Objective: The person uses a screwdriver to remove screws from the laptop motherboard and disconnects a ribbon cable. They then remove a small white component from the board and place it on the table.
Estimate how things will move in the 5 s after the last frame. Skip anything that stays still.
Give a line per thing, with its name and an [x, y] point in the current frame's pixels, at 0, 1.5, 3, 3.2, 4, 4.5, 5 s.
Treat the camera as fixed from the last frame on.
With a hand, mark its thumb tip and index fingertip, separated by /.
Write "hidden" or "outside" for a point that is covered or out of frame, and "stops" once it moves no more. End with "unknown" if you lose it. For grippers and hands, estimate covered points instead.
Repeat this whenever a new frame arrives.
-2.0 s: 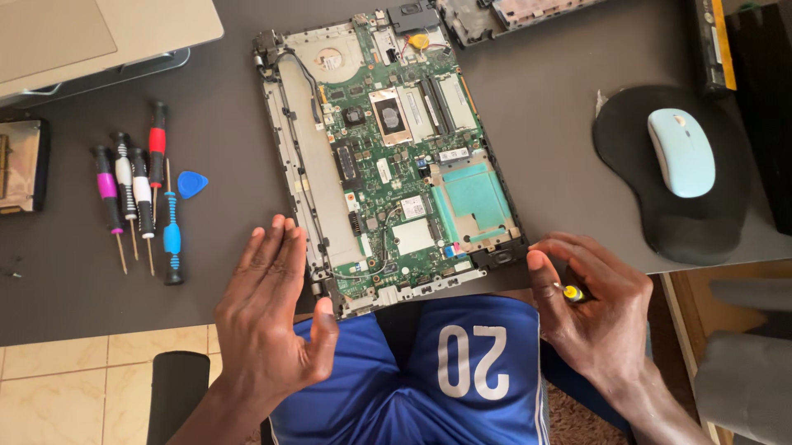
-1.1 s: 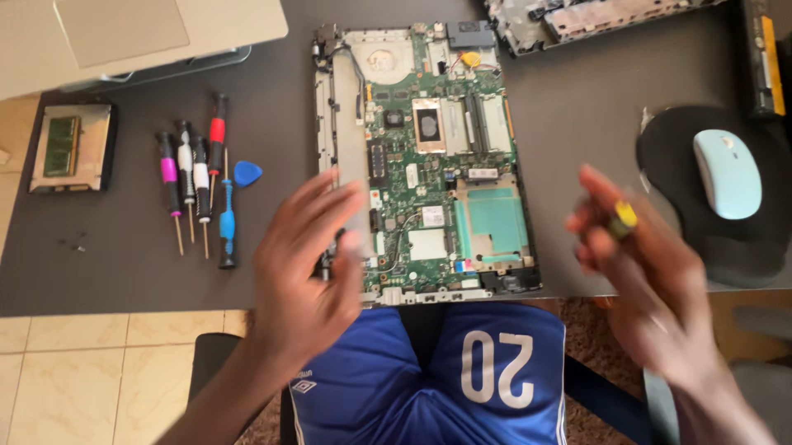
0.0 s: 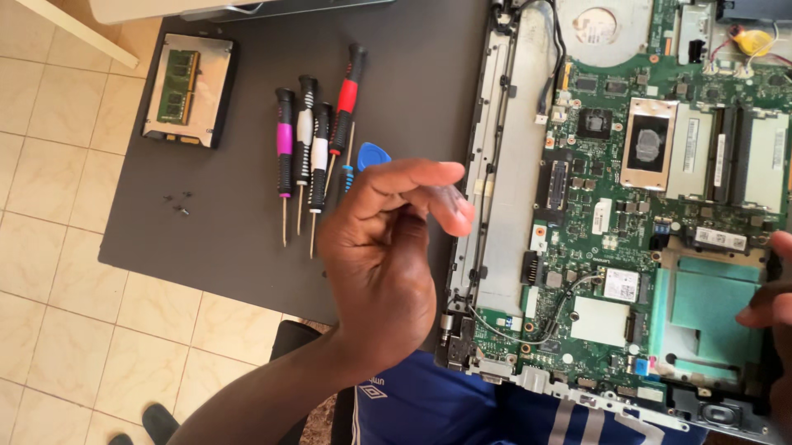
yellow and black screwdriver: hidden [733, 291] outside outside [702, 255] [700, 252] [704, 268]
left hand: [425, 210]/[449, 185] [616, 302]/[620, 269] [564, 260]/[621, 224] [578, 309]/[608, 255] [560, 278]/[585, 237] [561, 280]/[591, 245] [561, 280]/[582, 245]

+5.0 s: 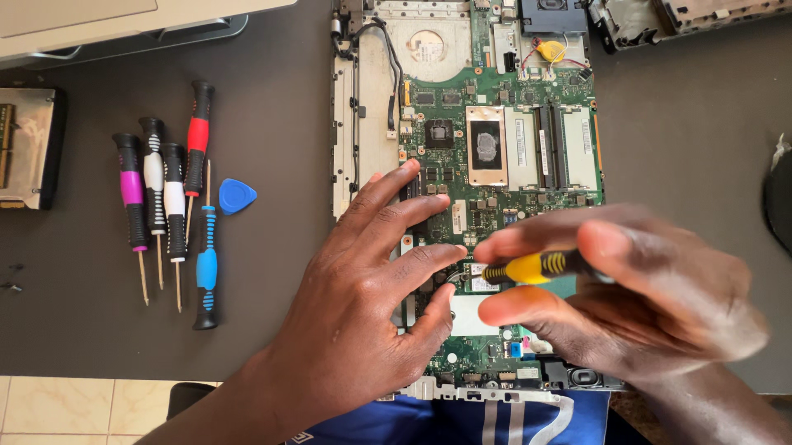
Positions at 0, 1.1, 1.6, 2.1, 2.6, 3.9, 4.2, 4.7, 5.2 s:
yellow and black screwdriver: [525, 268] [499, 292] [527, 261] [520, 267] [515, 276] [520, 270] [527, 268] [531, 253] [524, 249]
left hand: [445, 292]/[455, 254] [438, 294]/[450, 258] [441, 292]/[451, 255] [441, 291]/[452, 254] [441, 293]/[451, 256] [424, 286]/[455, 256] [410, 284]/[452, 254] stops
right hand: [508, 299]/[579, 201] [501, 303]/[502, 263] [541, 288]/[566, 222] [525, 286]/[539, 247] [511, 308]/[536, 263] [530, 298]/[544, 234] [536, 290]/[554, 220] [518, 280]/[560, 190] [511, 285]/[555, 171]

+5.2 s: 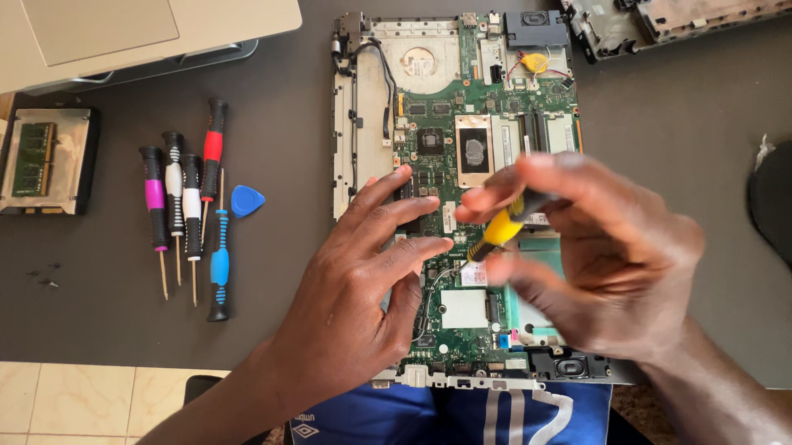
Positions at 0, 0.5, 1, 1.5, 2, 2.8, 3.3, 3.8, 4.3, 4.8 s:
yellow and black screwdriver: [501, 229] [521, 215] [574, 181] [608, 150] [645, 124] [666, 96] [667, 88] [658, 89] [663, 94] [650, 101]
left hand: [409, 274]/[443, 247] [425, 269]/[445, 248] [442, 281]/[457, 269] [430, 280]/[464, 245] [430, 269]/[445, 249] [444, 257]/[456, 233] [436, 248]/[445, 222] [445, 244]/[449, 223] [444, 251]/[461, 220] [443, 284]/[426, 221]
right hand: [494, 266]/[521, 154] [505, 237]/[554, 144] [543, 198]/[642, 86] [564, 177]/[692, 38] [611, 154]/outside [634, 132]/outside [638, 123]/outside [632, 124]/outside [634, 128]/outside [626, 132]/outside

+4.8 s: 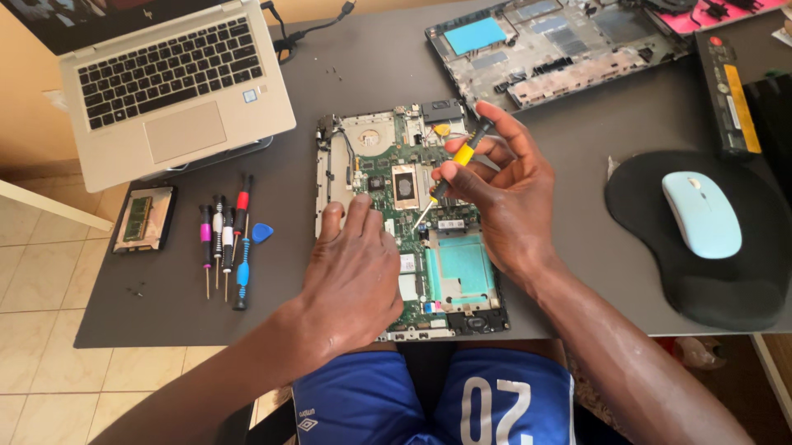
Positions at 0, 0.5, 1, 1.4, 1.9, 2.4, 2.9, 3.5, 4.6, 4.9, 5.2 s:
yellow and black screwdriver: [462, 156] [462, 156] [470, 164] [430, 279] [410, 322] [415, 333] [409, 374] [466, 346] [370, 77] [362, 73] [368, 75]
tiny dark screw: hidden hidden hidden [360, 289] [348, 305] [357, 311] hidden hidden hidden hidden hidden
left hand: [391, 289]/[375, 246] [392, 264]/[376, 250] [331, 239]/[331, 230] [346, 293]/[363, 299] [350, 305]/[369, 305] [359, 313]/[374, 303] [371, 338]/[383, 331] [400, 330]/[403, 324] [337, 298]/[333, 284] [344, 300]/[341, 290] [340, 307]/[337, 297]
right hand: [448, 167]/[481, 104] [450, 167]/[482, 106] [454, 175]/[484, 115] [397, 290]/[380, 264] [375, 318]/[365, 299] [402, 323]/[383, 296] [388, 366]/[383, 325] [459, 339]/[459, 307] [368, 96]/[383, 94] [368, 90]/[380, 86] [378, 90]/[382, 89]

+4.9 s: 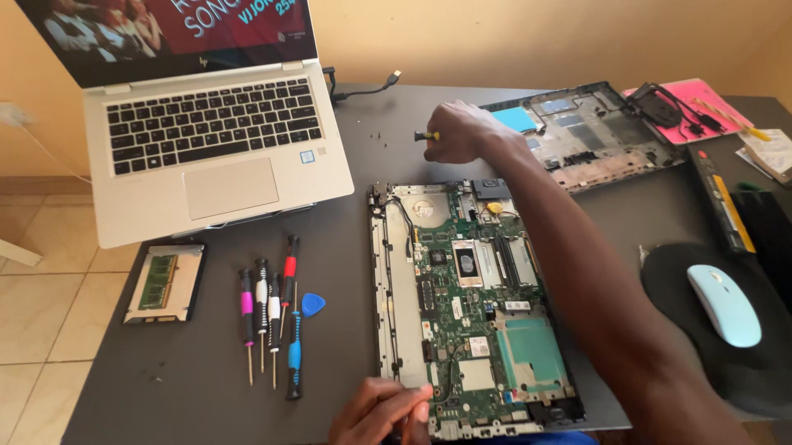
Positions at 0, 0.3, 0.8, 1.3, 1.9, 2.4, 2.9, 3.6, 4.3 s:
yellow and black screwdriver: [429, 136] [433, 138] [491, 115] [565, 362] [525, 377] [532, 381] [556, 365] stops
small white-labelled wireless card: [479, 346] [479, 346] [479, 346] [479, 346] [479, 346] [482, 382] [482, 379] [479, 382] [475, 377]
left hand: [422, 399]/[423, 390] [420, 409]/[421, 400] [418, 404]/[422, 391] [464, 386]/[460, 362] [460, 387]/[461, 371] [467, 395]/[466, 371] [482, 399]/[478, 364] [476, 396]/[474, 361] [468, 382]/[469, 365]
right hand: [434, 155]/[446, 152] [443, 155]/[445, 153] [473, 139]/[484, 142] [531, 357]/[531, 340] [496, 401]/[494, 366] [499, 397]/[504, 370] [524, 377]/[519, 357] [525, 372]/[520, 359] [532, 366]/[511, 347]

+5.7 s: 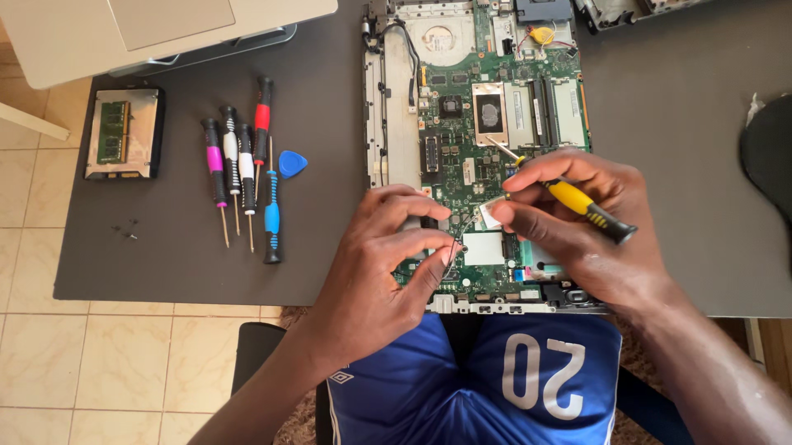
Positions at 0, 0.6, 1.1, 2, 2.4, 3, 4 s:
yellow and black screwdriver: [568, 195] [568, 181] [544, 211] [539, 213] [546, 214] [539, 210] [504, 201]
small white-labelled wireless card: [493, 213] [491, 194] [483, 227] [465, 221] [429, 196] [457, 213] [434, 194]
left hand: [445, 253]/[450, 246] [357, 216]/[374, 200] [389, 253]/[391, 219] [460, 246]/[459, 199] [432, 216]/[447, 206] [448, 237]/[447, 190] [433, 217]/[424, 178]
right hand: [502, 212]/[510, 193] [502, 197]/[509, 174] [493, 224]/[492, 197] [496, 211]/[479, 204] [501, 215]/[482, 205] [500, 218]/[481, 199] [490, 224]/[574, 120]

